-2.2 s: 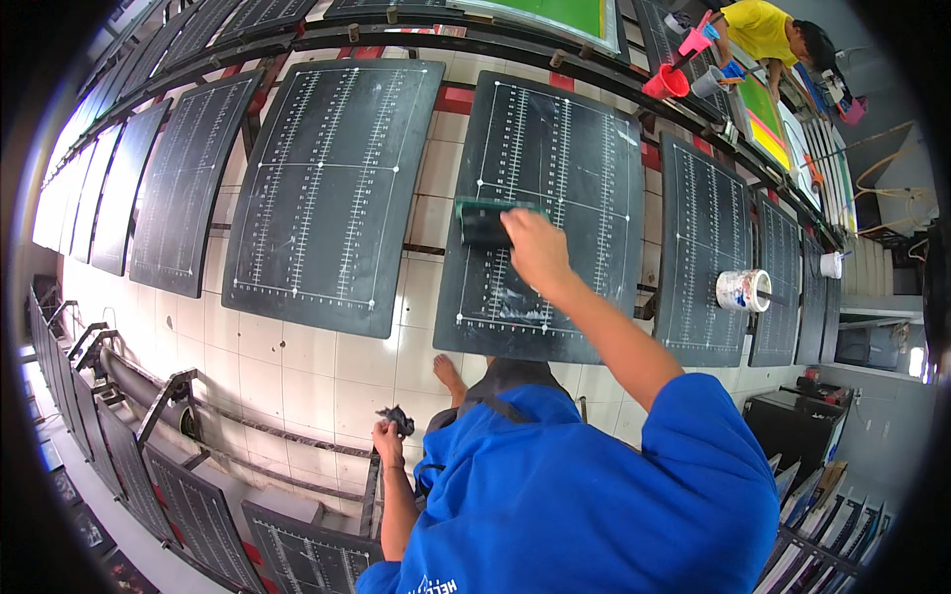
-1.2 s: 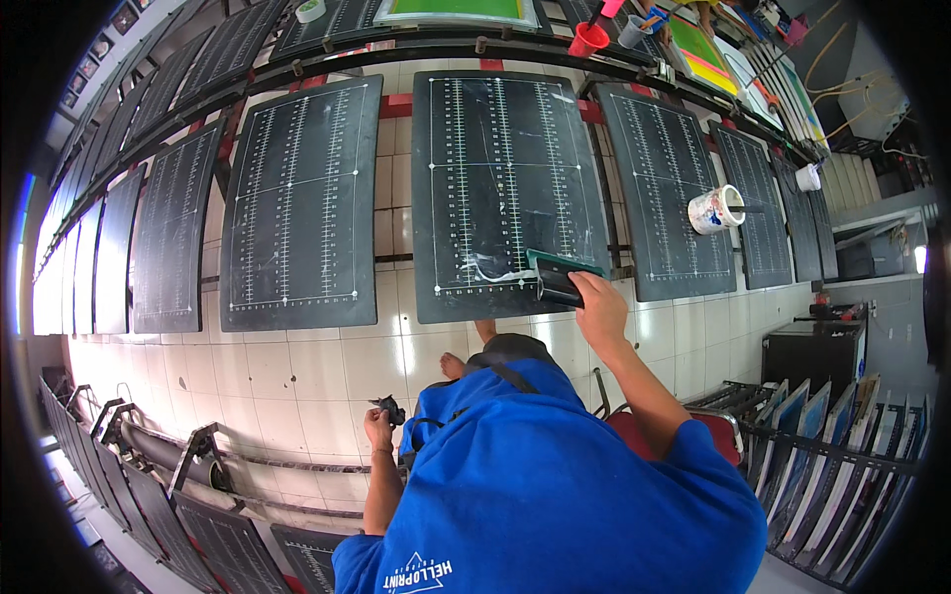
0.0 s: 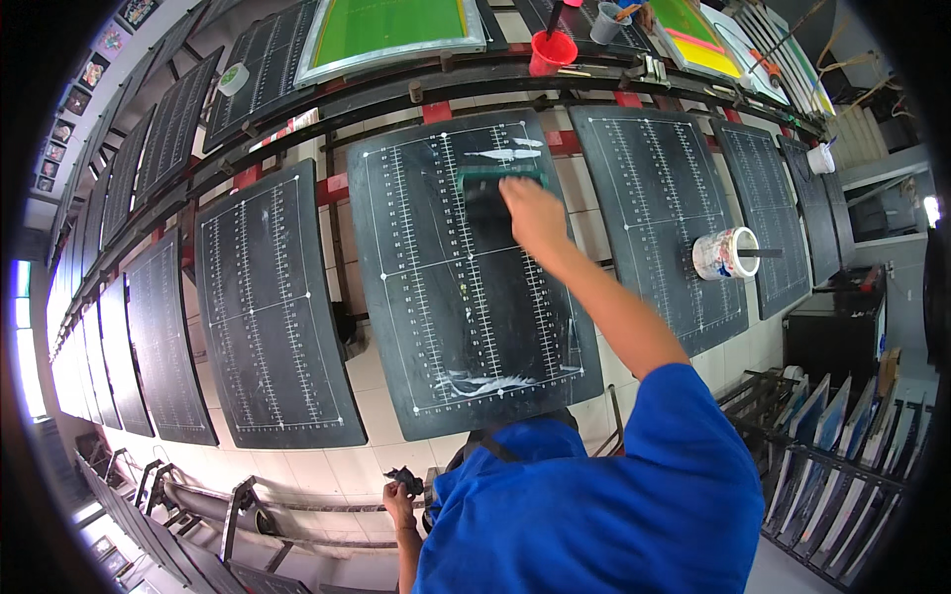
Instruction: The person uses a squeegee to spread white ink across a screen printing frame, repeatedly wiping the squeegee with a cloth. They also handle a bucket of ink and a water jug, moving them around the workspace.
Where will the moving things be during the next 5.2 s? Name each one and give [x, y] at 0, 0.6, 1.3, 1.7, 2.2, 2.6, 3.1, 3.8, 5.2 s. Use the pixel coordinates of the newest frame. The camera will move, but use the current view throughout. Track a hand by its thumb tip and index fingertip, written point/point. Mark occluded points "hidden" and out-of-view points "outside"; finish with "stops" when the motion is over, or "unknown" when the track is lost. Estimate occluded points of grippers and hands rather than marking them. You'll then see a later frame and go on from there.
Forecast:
black squeegee with green blade: [498, 190] [495, 133] [564, 353] [535, 357] [551, 357] [433, 363] [489, 398] [425, 326] [385, 161]
dark gray cloth: [406, 481] [415, 479] [431, 427] [479, 418] [551, 401] [495, 407] [482, 412] [451, 420] [438, 433]
left hand: [402, 482]/[399, 482] [411, 482]/[409, 482] [422, 425]/[423, 425] [471, 418]/[472, 413] [541, 397]/[543, 390] [481, 408]/[480, 401] [474, 415]/[472, 410] [444, 427]/[443, 423] [435, 440]/[432, 439]
right hand: [517, 204]/[508, 185] [530, 136]/[508, 122] [588, 371]/[578, 348] [555, 384]/[560, 363] [552, 385]/[570, 374] [447, 395]/[465, 384] [525, 409]/[507, 390] [461, 326]/[436, 317] [411, 168]/[394, 153]

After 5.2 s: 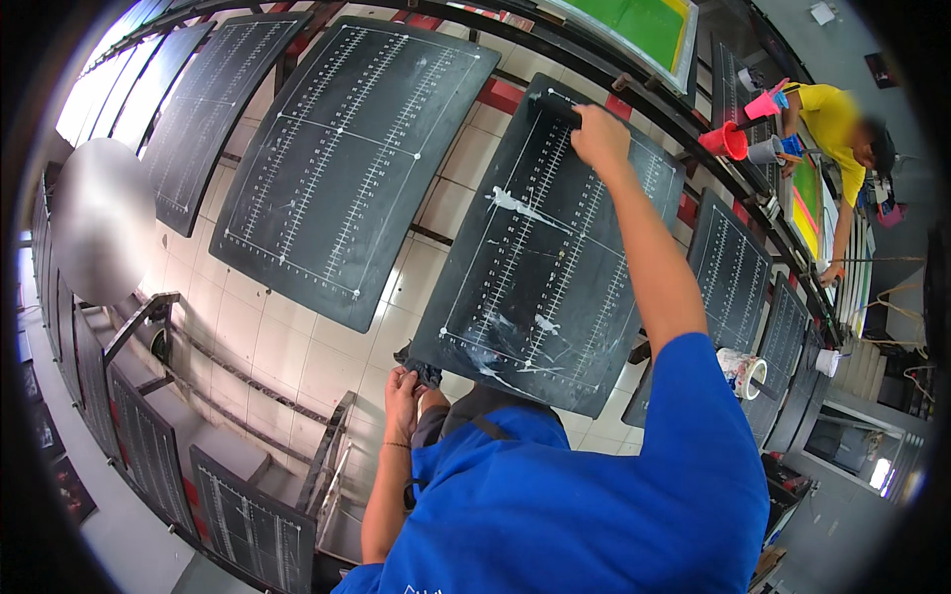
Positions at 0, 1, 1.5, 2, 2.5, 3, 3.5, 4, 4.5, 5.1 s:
black squeegee with green blade: [565, 110] [456, 325] [485, 351] [486, 351] [453, 339] [446, 334] [581, 365] [528, 353] [536, 352] [552, 343]
dark gray cloth: [419, 368] [434, 361] [441, 345] [458, 351] [496, 373] [509, 375] [542, 380] [528, 462] outside [704, 581]
left hand: [412, 373]/[409, 370] [428, 365]/[427, 364] [436, 348]/[432, 345] [451, 357]/[447, 356] [492, 380]/[487, 378] [504, 381]/[499, 379] [540, 385]/[534, 382] [525, 472]/[517, 467] outside [696, 591]/[718, 582]
right hand: [582, 131]/[575, 110] [474, 339]/[462, 318] [519, 350]/[490, 340] [526, 338]/[490, 345] [489, 316]/[455, 325] [484, 312]/[449, 323] [614, 350]/[589, 359] [565, 333]/[533, 342] [566, 333]/[542, 343] [584, 330]/[559, 333]

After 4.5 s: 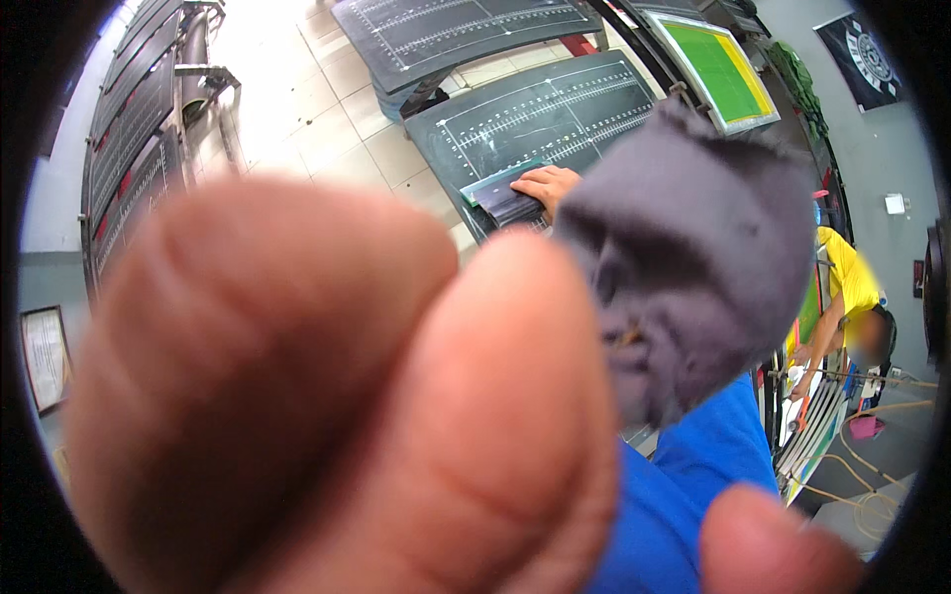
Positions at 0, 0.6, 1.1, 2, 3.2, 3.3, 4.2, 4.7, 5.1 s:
black squeegee with green blade: [507, 195] [524, 198] [558, 205] [492, 245] [662, 160] [648, 165] [516, 145] [567, 171] [669, 233]
dark gray cloth: [684, 260] [649, 336] [414, 257] [379, 196] [355, 205] [359, 208] [393, 205] [376, 190] [369, 186]
left hand: [559, 397]/[625, 354] [614, 402]/[688, 335] [398, 255]/[406, 212] [371, 186]/[384, 174] [345, 197]/[350, 191] [347, 201]/[352, 195] [388, 198]/[390, 193] [370, 184]/[372, 179] [363, 180]/[362, 175]
right hand: [541, 198]/[517, 186] [558, 209]/[536, 191] [587, 226]/[574, 202] [478, 262]/[497, 245] [671, 181]/[673, 166] [655, 190]/[658, 173] [487, 160]/[504, 171] [570, 179]/[571, 183] [667, 248]/[666, 247]

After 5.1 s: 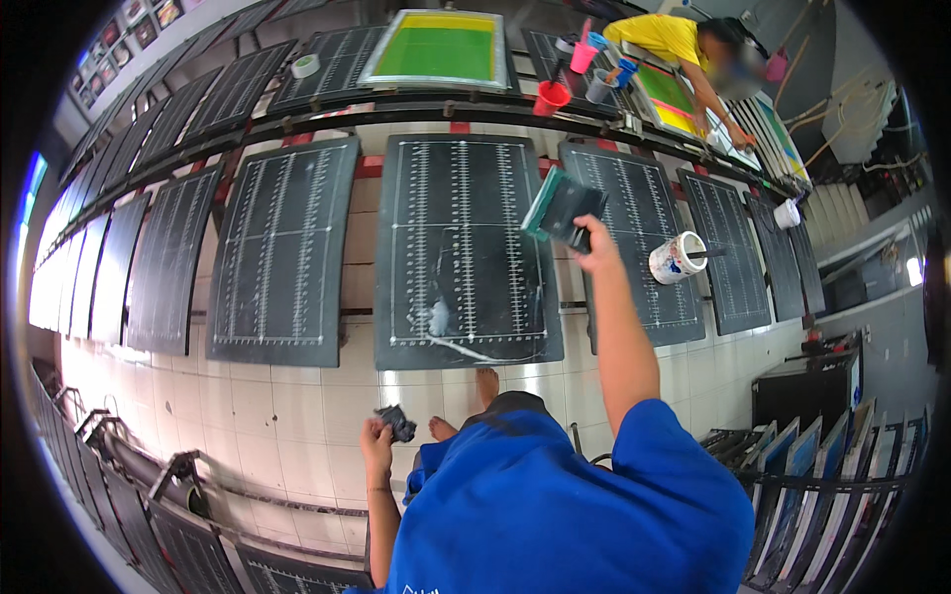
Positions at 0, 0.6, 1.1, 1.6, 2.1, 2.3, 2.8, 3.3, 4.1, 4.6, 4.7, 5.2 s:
black squeegee with green blade: [565, 208] [641, 186] [623, 172] [437, 177] [457, 358] [414, 322] [434, 345] [537, 331] [497, 332] [538, 331] [541, 333] [615, 310]
dark gray cloth: [397, 423] [393, 449] [407, 442] [436, 431] [469, 386] [459, 384] [452, 381] [514, 373] [536, 363] [554, 339] [556, 340] [561, 329]
left hand: [389, 426]/[384, 425] [387, 452]/[381, 447] [401, 446]/[394, 441] [433, 441]/[427, 439] [457, 390]/[451, 388] [456, 392]/[450, 391] [447, 388]/[442, 388] [509, 378]/[502, 377] [536, 372]/[530, 366] [553, 349]/[542, 340] [554, 348]/[543, 341] [562, 339]/[553, 330]
right hand: [576, 219]/[573, 216] [644, 193]/[649, 194] [631, 187]/[634, 185] [455, 180]/[455, 179] [479, 363]/[459, 353] [440, 316]/[419, 311] [463, 327]/[435, 337] [569, 316]/[541, 326] [518, 304]/[499, 321] [551, 304]/[536, 321] [554, 303]/[538, 320] [633, 285]/[615, 298]

